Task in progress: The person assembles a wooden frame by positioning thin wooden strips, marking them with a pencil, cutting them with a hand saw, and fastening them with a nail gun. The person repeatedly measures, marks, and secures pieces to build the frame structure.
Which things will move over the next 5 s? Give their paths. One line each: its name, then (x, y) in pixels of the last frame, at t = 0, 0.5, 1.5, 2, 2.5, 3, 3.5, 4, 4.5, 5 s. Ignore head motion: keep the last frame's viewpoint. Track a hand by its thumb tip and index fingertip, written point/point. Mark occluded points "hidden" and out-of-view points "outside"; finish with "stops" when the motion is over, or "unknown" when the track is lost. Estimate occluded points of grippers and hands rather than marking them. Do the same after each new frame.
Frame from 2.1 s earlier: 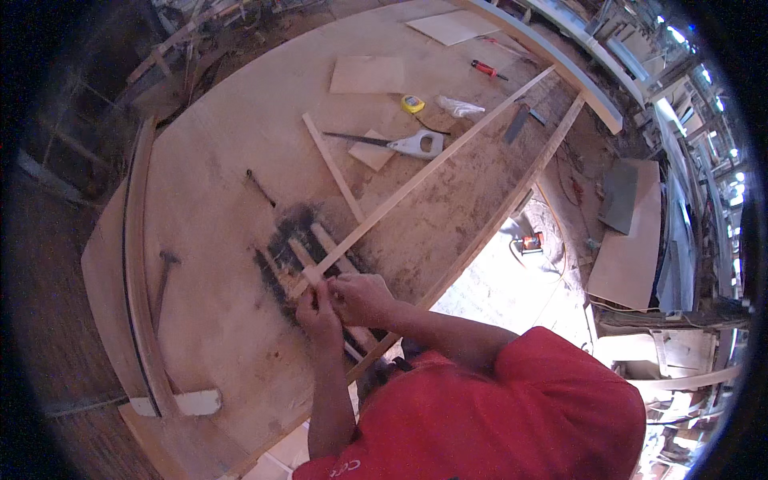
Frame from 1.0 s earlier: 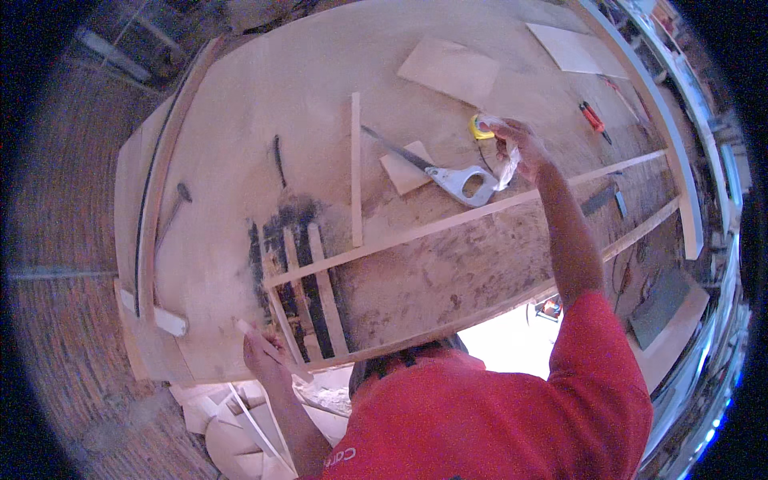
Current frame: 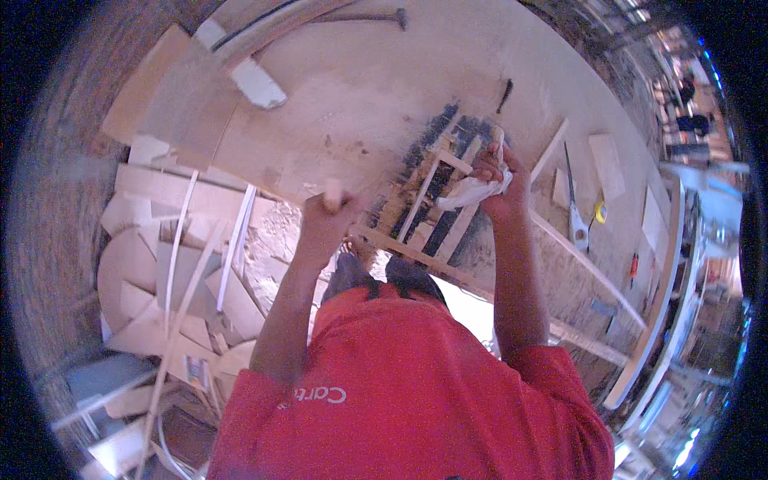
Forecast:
white plastic glue bag: (478, 186) (474, 179) (491, 194) (487, 182) (491, 189) (464, 195) (448, 192) (448, 190) (446, 171) (447, 168)
short wooden strip: (335, 199) (412, 196) (406, 216) (423, 207) (342, 204) (304, 213) (285, 216) (275, 218) (277, 222) (280, 222)
left hand: (362, 198)/(356, 211) (435, 197)/(430, 198) (435, 201)/(434, 208) (440, 211)/(440, 211) (365, 196)/(363, 200) (327, 203)/(328, 202) (305, 205)/(309, 208) (295, 207)/(300, 209) stops
right hand: (505, 144)/(496, 145) (466, 159)/(461, 148) (447, 210)/(438, 203) (442, 192)/(429, 187) (473, 187)/(465, 175) (468, 187)/(464, 180) (448, 192)/(455, 188) (456, 187)/(460, 184) (454, 175)/(459, 165) (455, 171)/(462, 165)

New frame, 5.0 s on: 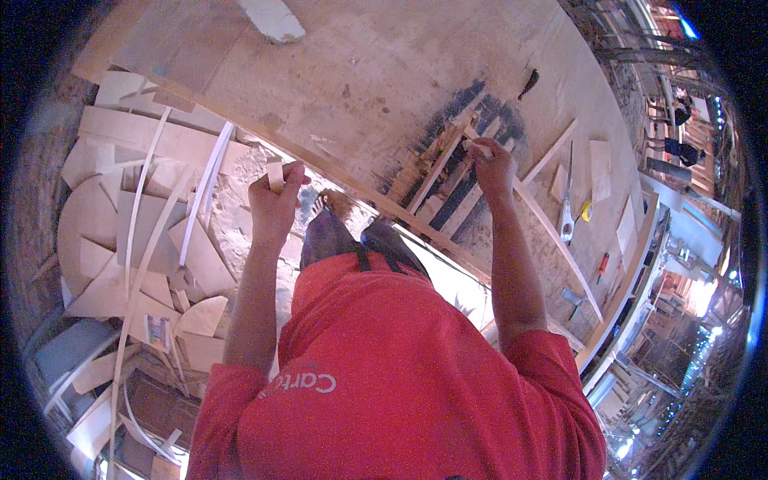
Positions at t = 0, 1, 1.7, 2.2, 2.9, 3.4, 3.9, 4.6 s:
white plastic glue bag: (479, 149) (467, 169) (475, 162) (476, 146) (478, 146) (478, 145) (475, 137) (501, 182)
left hand: (300, 167)/(302, 168) (307, 170)/(308, 172) (315, 171)/(316, 171) (311, 176)/(312, 176) (306, 177)/(308, 178) (302, 178)/(305, 178) (308, 182)/(310, 182) (296, 180)/(295, 177)
right hand: (469, 147)/(475, 142) (460, 169)/(463, 136) (466, 162)/(469, 154) (465, 141)/(469, 138) (466, 141)/(471, 140) (469, 140)/(476, 137) (464, 140)/(467, 138) (457, 160)/(455, 155)

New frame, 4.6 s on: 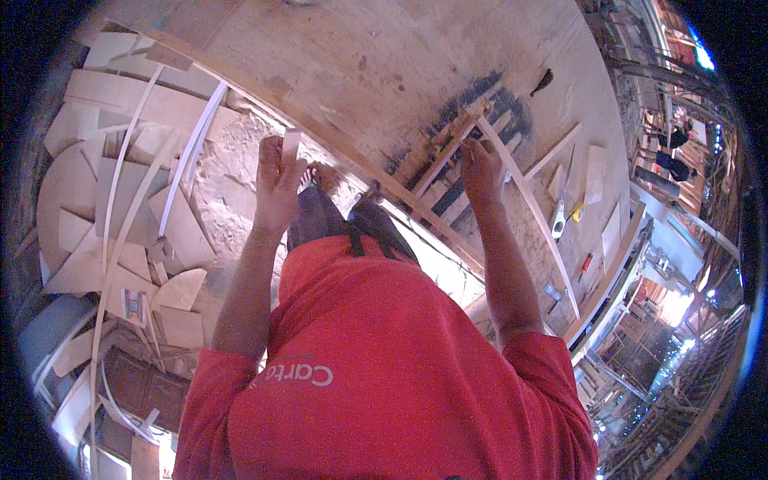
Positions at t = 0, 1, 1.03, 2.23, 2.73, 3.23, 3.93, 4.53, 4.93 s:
white plastic glue bag: (505, 175) (475, 202) (476, 202) (403, 31) stops
short wooden strip: (289, 156) (297, 165) (297, 165) (451, 182) (440, 161) (440, 160) (445, 156) stops
red pencil: hidden hidden hidden (426, 164) (409, 143) (395, 176) hidden hidden hidden
left hand: (297, 153)/(295, 149) (294, 153)/(302, 161) (295, 154)/(302, 162) (447, 160)/(442, 160) (418, 147)/(415, 141) (400, 184)/(396, 178) (411, 206)/(390, 198) (413, 205)/(399, 196) (426, 197)/(413, 184)
right hand: (463, 147)/(462, 142) (428, 198)/(422, 193) (426, 201)/(420, 196) (448, 189)/(463, 168) (435, 160)/(454, 154) (429, 158)/(454, 151) (440, 154)/(458, 149) (441, 150)/(460, 148) (451, 142)/(464, 146)

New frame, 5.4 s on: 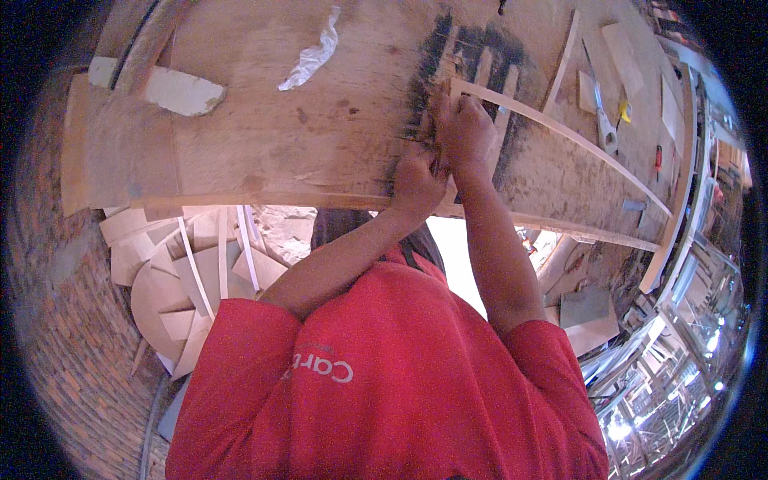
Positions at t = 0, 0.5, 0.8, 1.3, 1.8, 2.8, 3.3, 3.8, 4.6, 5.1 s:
left hand: (447, 163)/(440, 152) (448, 162)/(441, 154) (443, 163)/(433, 155) (442, 161)/(434, 152) (440, 163)/(434, 156) (441, 182)/(432, 169) (435, 152)/(452, 151) (429, 163)/(435, 156) (450, 161)/(444, 140) (449, 162)/(445, 139)
right hand: (442, 95)/(457, 112) (439, 92)/(452, 110) (450, 133)/(458, 136) (427, 188)/(441, 195) (426, 186)/(440, 192) (440, 89)/(453, 103) (423, 192)/(441, 182) (422, 192)/(437, 184) (438, 104)/(456, 109) (437, 98)/(455, 114)

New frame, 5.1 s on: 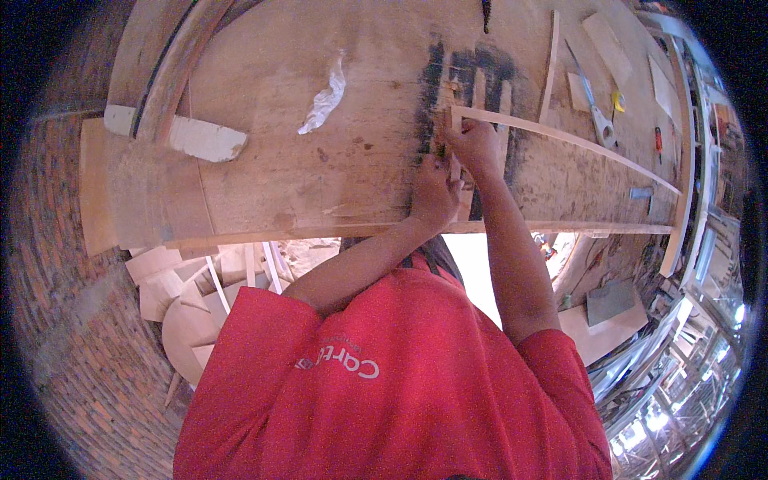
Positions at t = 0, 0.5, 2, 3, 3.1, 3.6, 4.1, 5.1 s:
orange pneumatic nail gun: (546, 248) (546, 248) (546, 248) (546, 248) (546, 248) (546, 248) (535, 254) (592, 300)
left hand: (459, 180)/(453, 160) (456, 182)/(448, 158) (422, 137)/(402, 115) (624, 208)/(616, 191) (624, 200)/(615, 185) (630, 183)/(616, 175) (648, 176)/(634, 155) (577, 277)/(577, 266)
right hand: (440, 122)/(459, 134) (450, 114)/(452, 122) (517, 297)/(520, 298) (498, 314)/(489, 318) (501, 305)/(497, 308) (536, 249)/(532, 251) (529, 236)/(523, 238) (593, 308)/(594, 300)

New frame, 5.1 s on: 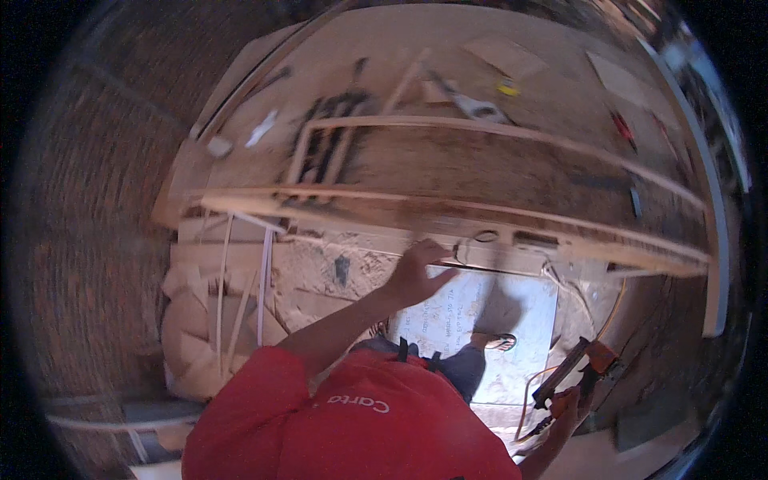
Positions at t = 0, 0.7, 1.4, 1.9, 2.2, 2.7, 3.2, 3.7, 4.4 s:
short wooden strip: (298, 156) (298, 156) (298, 156) (312, 163) (317, 164) (318, 163) (322, 168) (302, 161) (302, 161)
orange pneumatic nail gun: (576, 376) (414, 171) (419, 165) (419, 165) (419, 165) (419, 165) (419, 165) (414, 168) (436, 171)
left hand: (454, 272)/(450, 254) (259, 242)/(255, 237) (291, 151)/(296, 144) (316, 176)/(323, 174) (326, 177)/(331, 176) (326, 177)/(333, 178) (334, 184)/(342, 182) (298, 191)/(301, 184) (298, 202)/(304, 199)
right hand: (578, 389)/(583, 379) (434, 192)/(410, 166) (317, 192)/(329, 185) (300, 195)/(314, 192) (305, 197)/(321, 196) (311, 196)/(323, 200) (313, 185)/(330, 194) (389, 181)/(400, 179) (428, 188)/(444, 174)

